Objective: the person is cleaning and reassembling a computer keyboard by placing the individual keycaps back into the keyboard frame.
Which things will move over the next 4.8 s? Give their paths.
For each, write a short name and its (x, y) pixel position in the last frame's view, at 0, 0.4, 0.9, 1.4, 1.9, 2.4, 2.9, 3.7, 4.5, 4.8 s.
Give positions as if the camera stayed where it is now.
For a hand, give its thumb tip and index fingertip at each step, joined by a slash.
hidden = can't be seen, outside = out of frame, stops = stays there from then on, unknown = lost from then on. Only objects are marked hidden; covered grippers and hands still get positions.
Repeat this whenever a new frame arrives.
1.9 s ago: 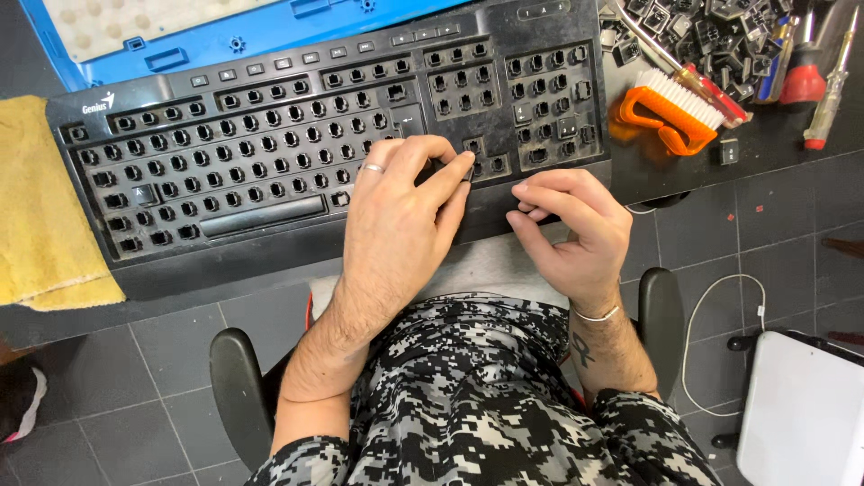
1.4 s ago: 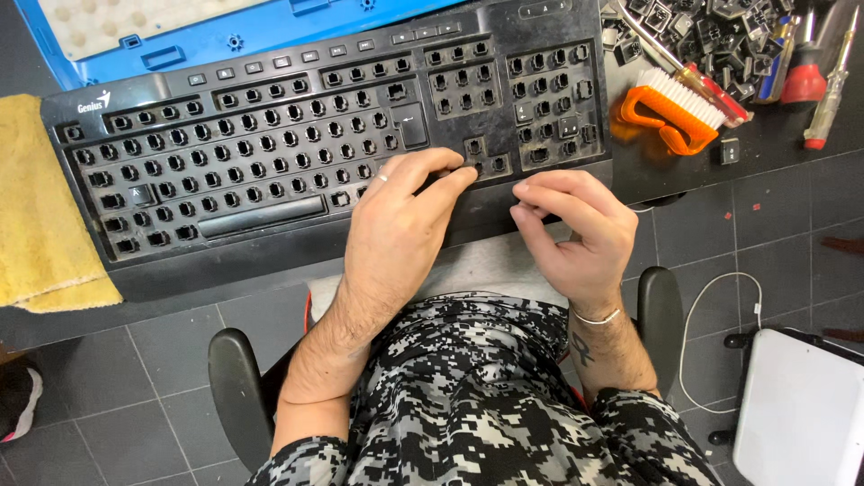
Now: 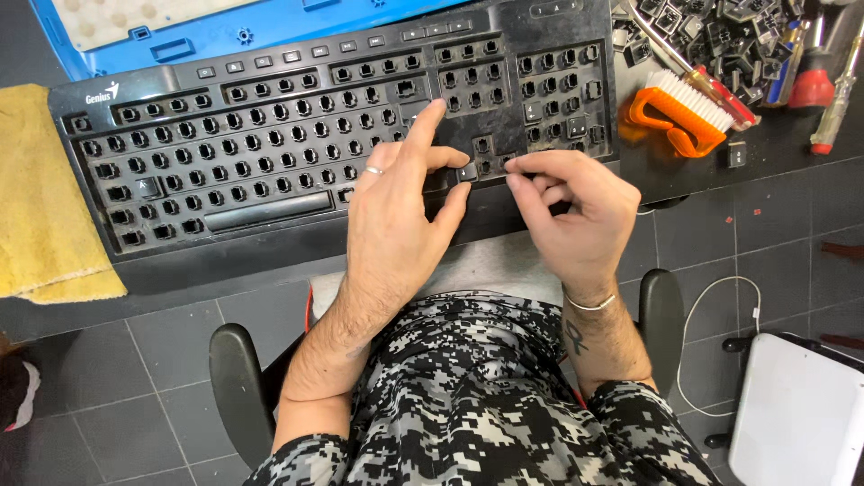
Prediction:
black arrow keycap: (467, 173) (489, 167) (486, 168) (487, 169) (482, 146) (484, 142) (482, 145) (477, 144) (478, 148) (483, 142)
left hand: (461, 181)/(441, 106) (484, 175)/(493, 131) (479, 179)/(478, 116) (481, 181)/(475, 117) (477, 160)/(462, 95) (476, 151)/(466, 94) (468, 171)/(452, 106) (472, 176)/(475, 147) (474, 180)/(472, 155) (482, 188)/(467, 196)
right hand: (516, 167)/(516, 165) (511, 170)/(504, 170) (504, 171)/(497, 174) (504, 176)/(498, 178) (518, 165)/(515, 172) (517, 168)/(505, 159) (507, 171)/(496, 166) (519, 154)/(483, 143) (521, 159)/(483, 152) (545, 207)/(510, 203)

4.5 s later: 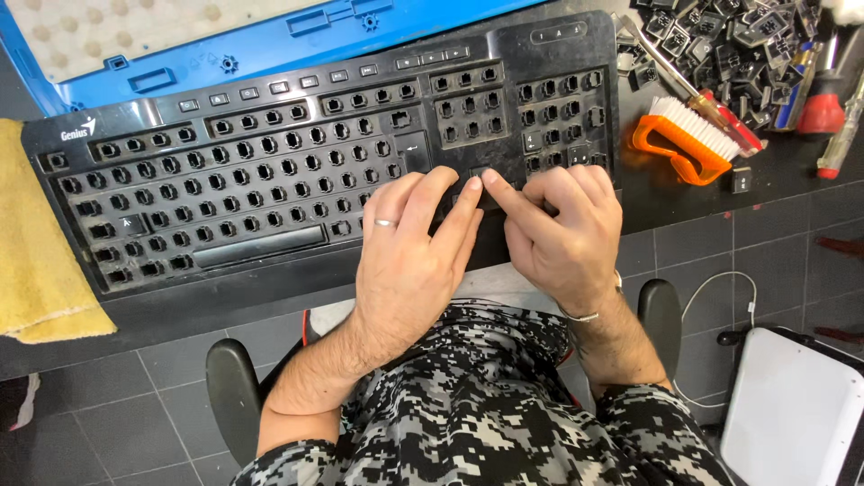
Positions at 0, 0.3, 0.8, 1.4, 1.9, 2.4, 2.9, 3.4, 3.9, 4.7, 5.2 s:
black arrow keycap: hidden hidden hidden hidden hidden hidden (772, 95) (642, 154) (498, 214) (476, 213) (483, 210)
left hand: (475, 206)/(473, 182) (483, 217)/(468, 227) (487, 210)/(475, 226) (485, 209)/(473, 228) (486, 212)/(473, 230) (487, 211)/(474, 229) (488, 215)/(477, 230) (485, 217)/(478, 218) (487, 227)/(492, 204) (477, 218)/(469, 200) (478, 214)/(477, 197)
right hand: (524, 184)/(485, 177) (548, 238)/(511, 232) (773, 214)/(774, 199) (745, 178)/(747, 174) (803, 128)/(793, 118) (769, 105)/(754, 102) (771, 103)/(771, 96) (641, 160)/(647, 145) (501, 211)/(500, 200) (509, 210)/(506, 190) (494, 211)/(494, 205)

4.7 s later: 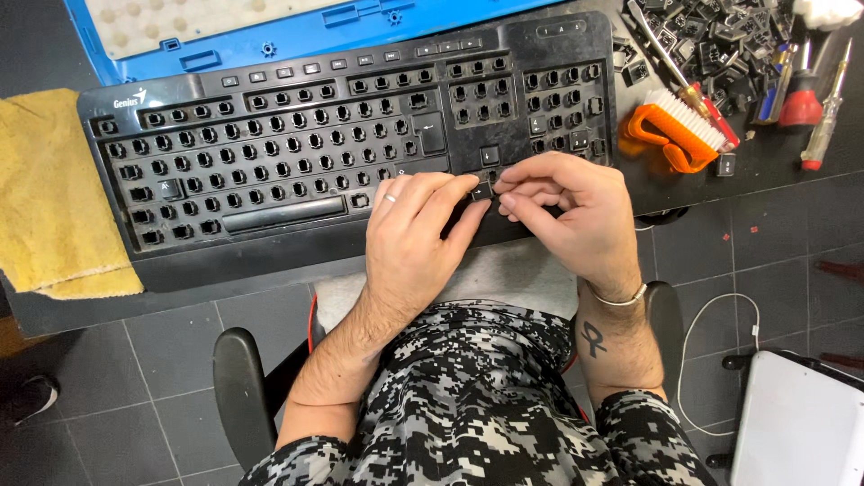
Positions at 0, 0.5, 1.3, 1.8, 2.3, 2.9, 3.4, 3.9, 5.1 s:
black arrow keycap: (481, 192) (487, 190) (482, 181) (474, 181) (476, 178) (531, 163) (515, 173) stops
left hand: (482, 199)/(474, 179) (483, 194)/(482, 175) (475, 185)/(474, 175) (470, 186)/(458, 141) (470, 185)/(462, 151) (471, 188)/(465, 148) (497, 197)/(509, 179) (497, 197)/(506, 172) (497, 188)/(502, 171)
right hand: (511, 194)/(508, 174) (497, 194)/(498, 185) (486, 176)/(480, 170) (483, 177)/(474, 172) (488, 177)/(479, 175) (533, 166)/(535, 168) (528, 172)/(524, 175) (530, 173)/(525, 173) (522, 167)/(523, 165)

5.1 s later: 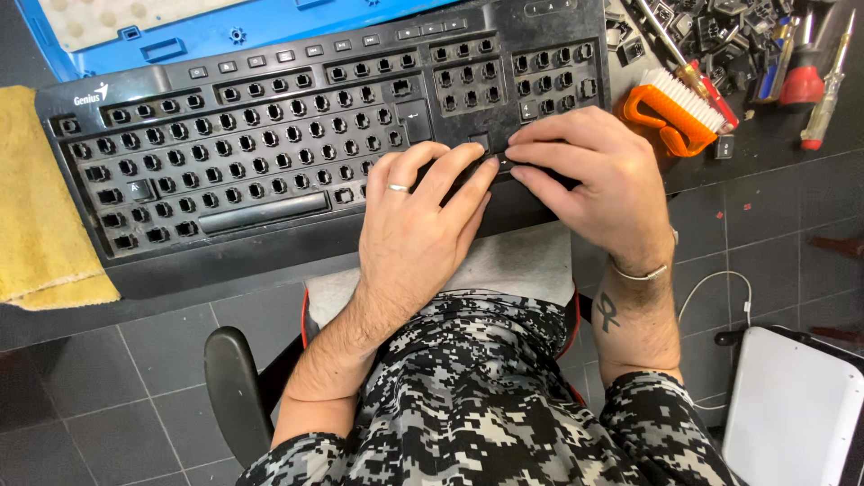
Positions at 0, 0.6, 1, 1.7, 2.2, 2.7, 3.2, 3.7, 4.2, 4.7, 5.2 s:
left hand: (484, 180)/(490, 162) (480, 180)/(491, 160) (478, 183)/(491, 163) (467, 181)/(489, 162) (488, 189)/(483, 179) (494, 187)/(493, 180) (487, 190)/(484, 182) stops
right hand: (511, 157)/(511, 154) (500, 201)/(523, 178) (501, 196)/(515, 175) (499, 191)/(506, 172) (511, 195)/(517, 193) (523, 187)/(535, 188) (791, 87)/(791, 80) (737, 60)/(744, 44) (747, 32)/(738, 35) outside outside

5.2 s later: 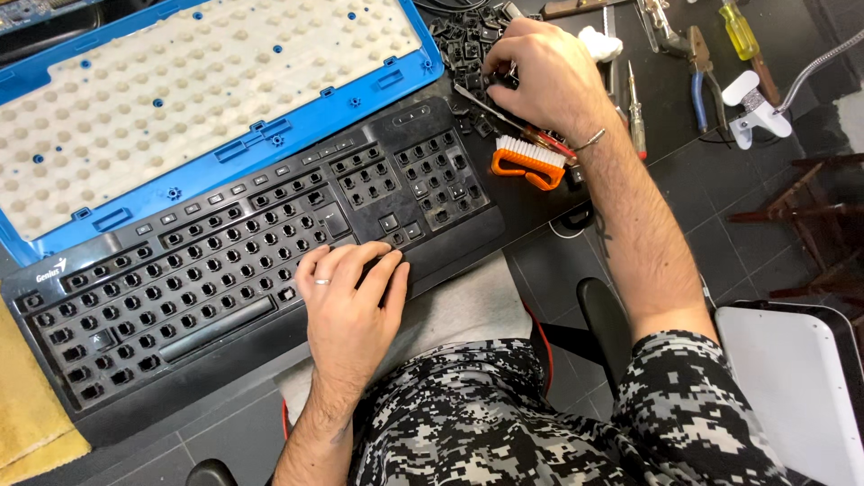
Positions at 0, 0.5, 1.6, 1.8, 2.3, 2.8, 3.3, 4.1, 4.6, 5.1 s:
black keycap marked O: hidden hidden (456, 233) (457, 233) (451, 229) (461, 219) (486, 211) (438, 222) stops
left hand: (403, 259)/(399, 257) (402, 261)/(398, 259) (451, 241)/(445, 223) (454, 240)/(444, 215) (452, 238)/(437, 225) (443, 237)/(429, 216) (461, 251)/(443, 221) (448, 244)/(432, 225) (440, 245)/(417, 213) (439, 245)/(417, 214)
right hand: (492, 85)/(491, 73) (494, 75)/(476, 65) (467, 232)/(471, 217) (465, 231)/(472, 218) (464, 239)/(467, 219) (467, 216)/(466, 203) (490, 207)/(494, 195) (445, 220)/(438, 217) stops

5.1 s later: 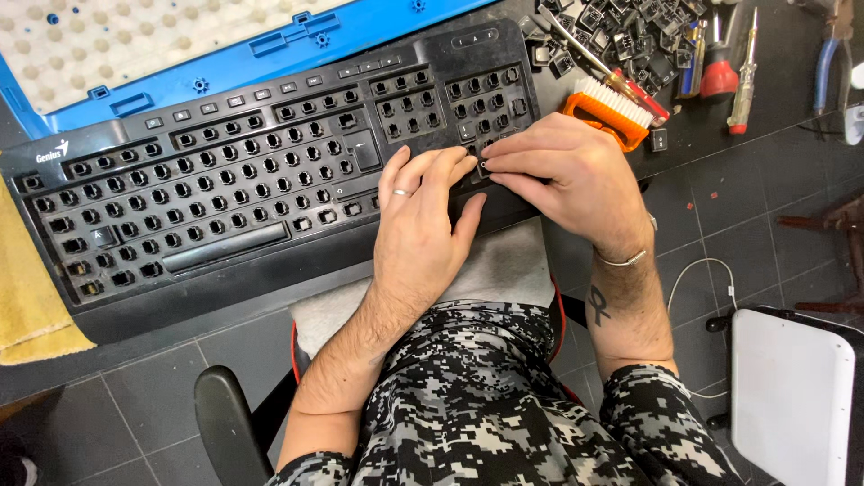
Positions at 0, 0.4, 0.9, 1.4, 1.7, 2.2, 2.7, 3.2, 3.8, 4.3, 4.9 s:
black keycap marked O: (483, 169) (504, 147) (577, 141) (608, 145) (609, 147) (678, 122) (693, 119) (685, 119) (691, 121) (511, 155) (516, 158)
left hand: (480, 193)/(463, 152) (477, 193)/(456, 151) (485, 196)/(476, 164) (487, 191)/(480, 173) (487, 195)/(476, 176) (485, 194)/(470, 169) (513, 206)/(484, 147) (528, 215)/(501, 141) (499, 198)/(483, 176) (494, 195)/(473, 151) (495, 196)/(477, 156)
right hand: (492, 166)/(487, 169) (507, 153)/(505, 151) (575, 142)/(585, 144) (610, 145)/(620, 155) (611, 148)/(622, 155) (681, 132)/(690, 123) (696, 130)/(705, 120) (689, 130)/(693, 124) (688, 128)/(693, 131) (517, 158)/(518, 163) (521, 162)/(522, 161)

